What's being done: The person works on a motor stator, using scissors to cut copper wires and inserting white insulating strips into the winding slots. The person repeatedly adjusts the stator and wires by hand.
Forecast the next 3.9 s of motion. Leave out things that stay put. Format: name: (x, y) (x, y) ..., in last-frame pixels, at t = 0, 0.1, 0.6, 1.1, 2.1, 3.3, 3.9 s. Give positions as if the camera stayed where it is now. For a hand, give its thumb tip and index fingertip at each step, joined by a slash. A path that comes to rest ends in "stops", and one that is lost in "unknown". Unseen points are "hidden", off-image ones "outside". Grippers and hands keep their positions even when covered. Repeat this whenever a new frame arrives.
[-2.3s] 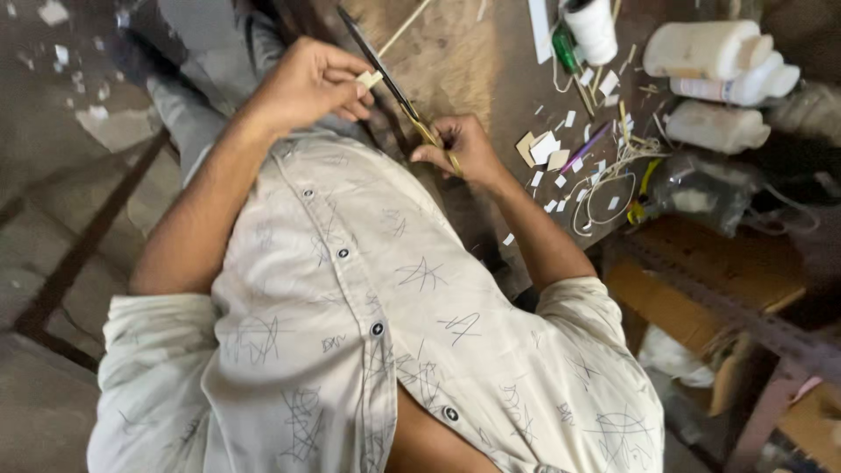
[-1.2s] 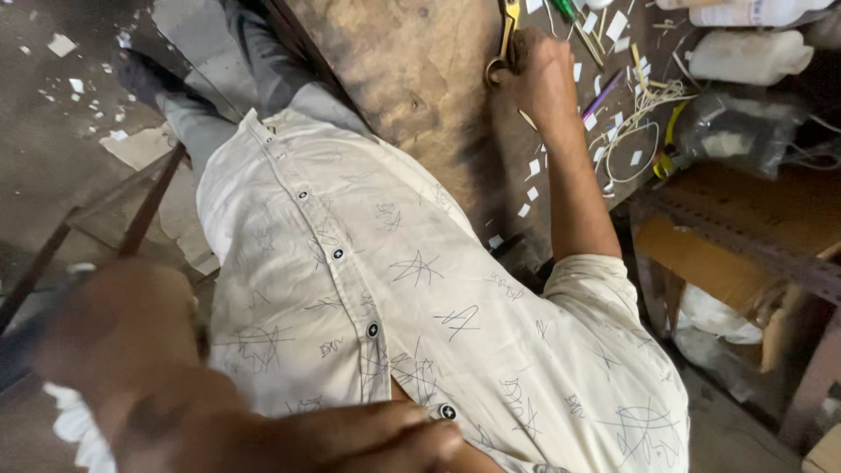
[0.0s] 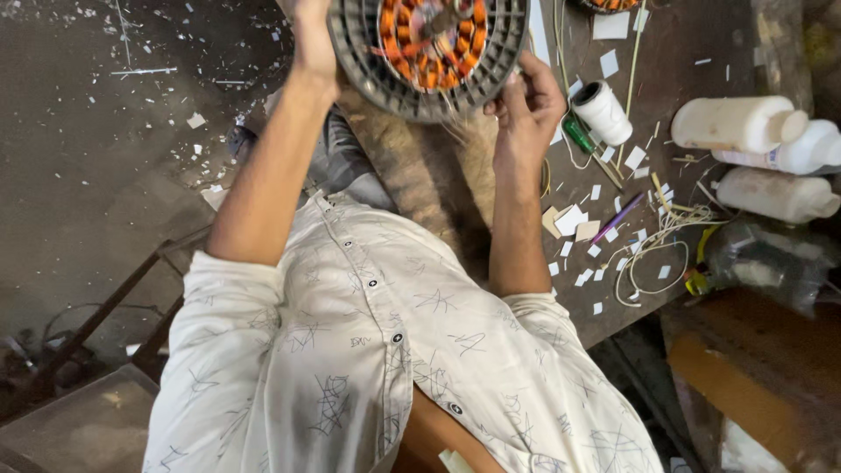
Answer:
copper-wound motor stator on round grey base: (430, 37) (430, 76) (432, 151) (435, 145) (434, 148) stops
right hand: (511, 77)/(514, 58) (507, 111)/(510, 93) (473, 211)/(475, 202) (485, 193)/(487, 194) (481, 185)/(472, 176) (468, 182)/(470, 172) (508, 166)/(527, 142)

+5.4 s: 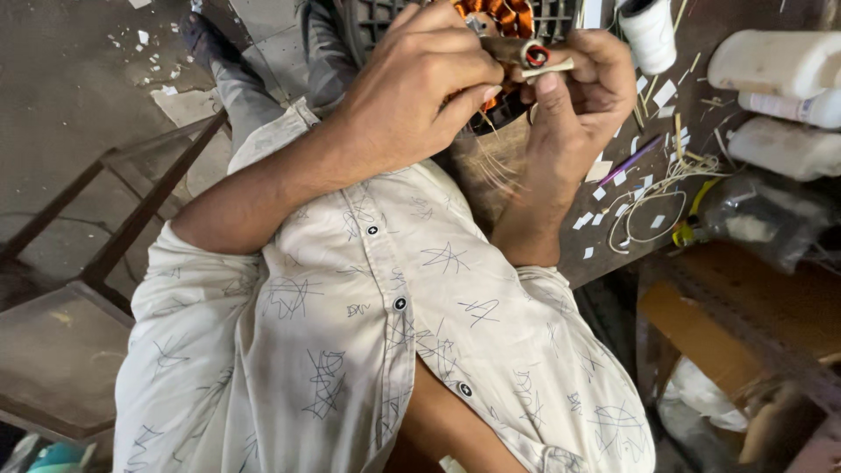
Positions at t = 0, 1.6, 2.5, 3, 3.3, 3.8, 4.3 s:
copper-wound motor stator on round grey base: (484, 33) outside (447, 39) (453, 35) (451, 37) (451, 44) (459, 47)
short cream insulating sleeve: (548, 68) hidden (556, 66) (535, 71) (522, 75) (502, 80) (506, 81)
left hand: (487, 94)/(489, 84) (484, 26)/outside (407, 94)/(412, 85) (425, 62)/(426, 55) (445, 88)/(442, 80) (452, 89)/(453, 80) (455, 92)/(457, 81)
right hand: (547, 72)/(581, 32) outside (525, 90)/(534, 75) (460, 120)/(451, 89) (522, 101)/(527, 80) (513, 85)/(534, 58) (511, 88)/(530, 62)

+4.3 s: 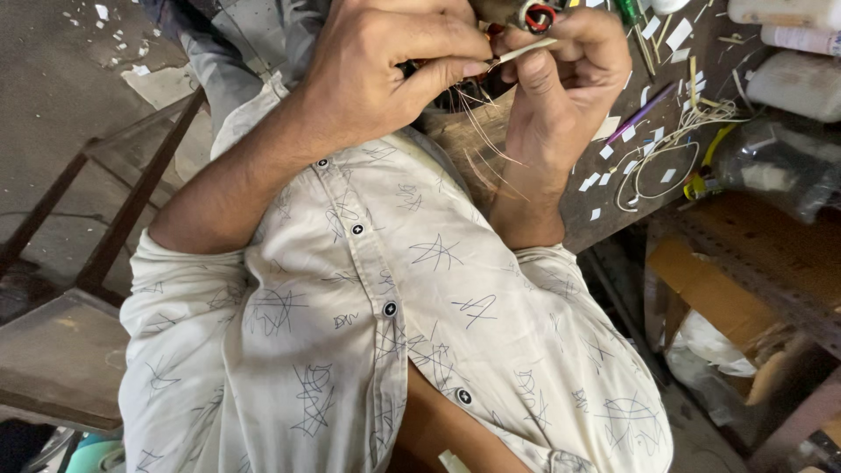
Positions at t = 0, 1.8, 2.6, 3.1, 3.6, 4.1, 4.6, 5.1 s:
copper-wound motor stator on round grey base: (480, 20) (467, 30) (471, 35) (459, 32) (464, 21) (440, 60) (463, 44) (487, 32)
short cream insulating sleeve: (527, 50) (479, 56) hidden hidden hidden hidden hidden hidden
short cream insulating sleeve: hidden hidden hidden hidden (487, 439) (531, 401) (523, 86) (541, 81)
right hand: (533, 58)/(553, 27) (451, 78)/(508, 103) (492, 85)/(504, 81) (469, 76)/(486, 61) (563, 89)/(561, 89) (569, 346)/(602, 383) (523, 90)/(561, 74) (541, 91)/(576, 77)

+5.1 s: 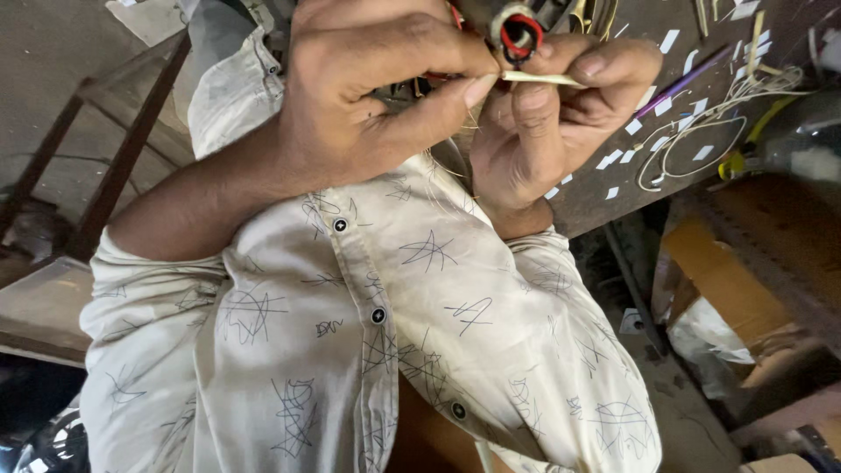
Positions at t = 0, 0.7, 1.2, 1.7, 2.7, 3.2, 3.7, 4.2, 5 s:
copper-wound motor stator on round grey base: (473, 24) (473, 29) (471, 35) (481, 28) (454, 42) (448, 31) (461, 20) (446, 29) (447, 56)
short cream insulating sleeve: hidden hidden hidden hidden (455, 56) (442, 41) hidden hidden hidden
short cream insulating sleeve: (541, 79) (535, 77) (531, 61) (525, 65) (428, 37) (414, 44) hidden hidden hidden
short cream insulating sleeve: (484, 456) (484, 456) (484, 456) (484, 456) (484, 456) (484, 456) (484, 456) (515, 304) (564, 66)
left hand: (462, 75)/(469, 68) (450, 88)/(462, 66) (418, 66)/(443, 52) (429, 59)/(446, 46) (417, 78)/(395, 79) unknown
right hand: (541, 91)/(587, 71) (527, 93)/(569, 58) (518, 71)/(533, 43) (496, 67)/(524, 39) (514, 84)/(511, 64) (516, 50)/(523, 49) unknown

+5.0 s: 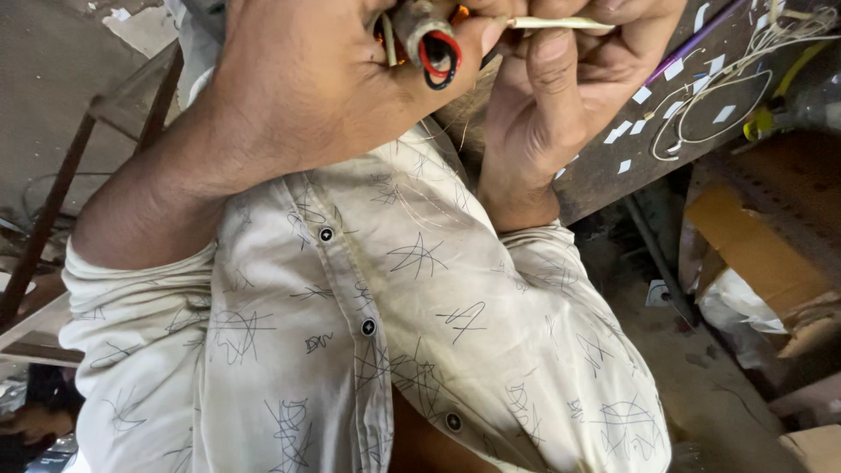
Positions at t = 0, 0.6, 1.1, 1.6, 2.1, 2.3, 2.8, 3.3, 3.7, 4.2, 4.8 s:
copper-wound motor stator on round grey base: (414, 26) (426, 21) (421, 43) (429, 39) (406, 16) (459, 4) outside outside outside outside outside
short cream insulating sleeve: (560, 24) (533, 30) (511, 37) (478, 30) (447, 24) hidden hidden hidden hidden hidden hidden
left hand: (452, 40)/(450, 39) (444, 36)/(409, 25) (421, 47)/(364, 38) (396, 44)/(368, 29) (392, 27)/(387, 26) (401, 53)/(434, 47) outside outside outside (444, 1)/outside (465, 18)/outside
right hand: (553, 42)/(597, 23) (520, 39)/(573, 12) (495, 47)/(533, 25) (459, 45)/(491, 24) (489, 46)/(490, 56) (463, 46)/(479, 52) outside (486, 15)/outside (563, 9)/outside (502, 21)/(520, 13) outside

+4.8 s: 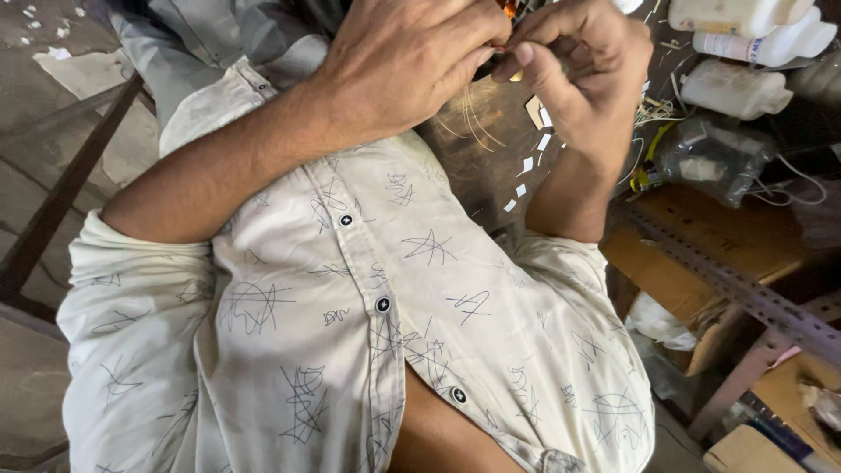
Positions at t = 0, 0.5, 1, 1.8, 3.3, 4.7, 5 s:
copper-wound motor stator on round grey base: (502, 11) (504, 21) (499, 17) (492, 10) (497, 9) (491, 8) (496, 29)
left hand: (478, 58)/(483, 46) (486, 59)/(485, 50) (482, 55)/(493, 37) (478, 68)/(480, 51) (479, 85)/(484, 63) (475, 109)/(476, 94) (484, 108)/(479, 93)
right hand: (527, 40)/(531, 44) (525, 34)/(530, 29) (523, 28)/(512, 37) (489, 91)/(494, 79) (532, 117)/(537, 110) (510, 124)/(544, 111) (514, 112)/(524, 116)

